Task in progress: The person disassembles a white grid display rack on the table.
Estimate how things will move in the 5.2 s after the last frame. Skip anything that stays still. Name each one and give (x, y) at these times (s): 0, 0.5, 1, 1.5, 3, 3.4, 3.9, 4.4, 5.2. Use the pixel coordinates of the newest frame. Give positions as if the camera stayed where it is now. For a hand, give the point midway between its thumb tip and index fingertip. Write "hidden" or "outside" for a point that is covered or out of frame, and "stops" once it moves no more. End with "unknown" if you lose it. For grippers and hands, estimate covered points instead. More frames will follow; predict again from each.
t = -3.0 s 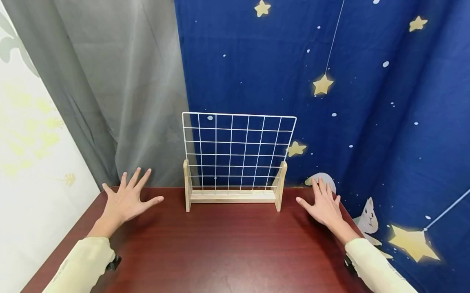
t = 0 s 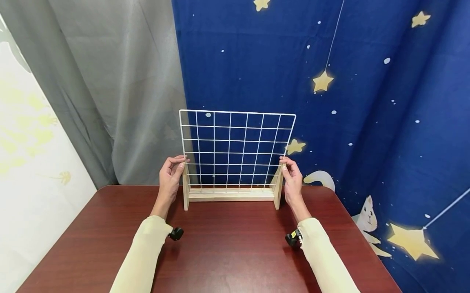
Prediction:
white wire grid panel: (236, 153) (236, 153) (235, 158) (234, 163) (233, 168) stops
wooden rack stand: (231, 195) (232, 195) (230, 200) (229, 206) (226, 212) stops
left hand: (179, 162) (179, 162) (175, 170) (171, 177) (168, 182) stops
right hand: (278, 164) (279, 163) (279, 167) (279, 171) (269, 167) (235, 175) (214, 168) (216, 159) (218, 159)

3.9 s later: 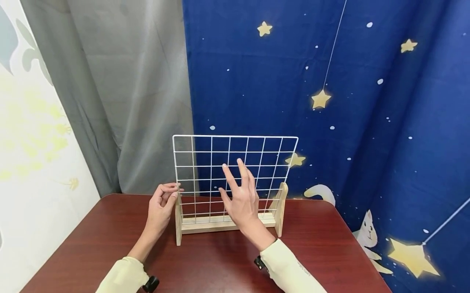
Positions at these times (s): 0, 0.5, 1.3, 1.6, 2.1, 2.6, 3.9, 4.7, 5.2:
white wire grid panel: (235, 178) (235, 180) (235, 178) (235, 176) (237, 165) (237, 154) (239, 133) (246, 130) (256, 147)
right hand: (217, 178) (219, 169) (221, 169) (221, 166) (221, 153) (221, 142) (223, 119) (230, 115) (242, 131)

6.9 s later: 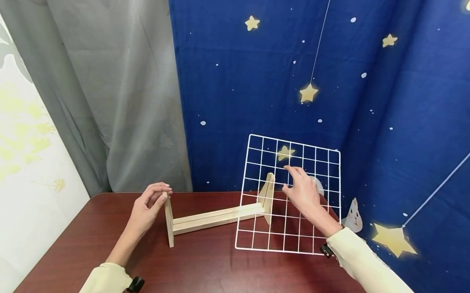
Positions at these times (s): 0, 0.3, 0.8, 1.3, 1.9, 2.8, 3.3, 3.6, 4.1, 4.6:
white wire grid panel: (288, 192) (289, 195) (290, 202) (289, 204) (288, 210) (279, 221) (271, 228) (269, 226) (268, 227) (263, 229)
wooden rack stand: (220, 217) (217, 219) (211, 218) (207, 221) (203, 230) (194, 235) (191, 234) (191, 231) (196, 226) (196, 226)
left hand: (163, 195) (159, 202) (154, 209) (150, 215) (146, 238) (152, 268) (159, 278) (166, 277) (185, 261) (187, 258)
right hand: (281, 176) (282, 178) (284, 184) (281, 187) (279, 193) (267, 205) (257, 212) (255, 212) (254, 213) (250, 214)

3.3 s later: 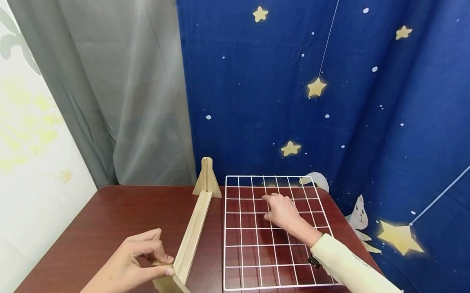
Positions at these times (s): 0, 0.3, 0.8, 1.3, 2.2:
white wire grid panel: (275, 223) (274, 222) (272, 223) (267, 224) (263, 224)
wooden rack stand: (196, 228) (196, 225) (202, 220) stops
left hand: (166, 270) (172, 269) (191, 255) stops
right hand: (262, 207) (259, 207) (259, 208) (255, 209) (249, 211)

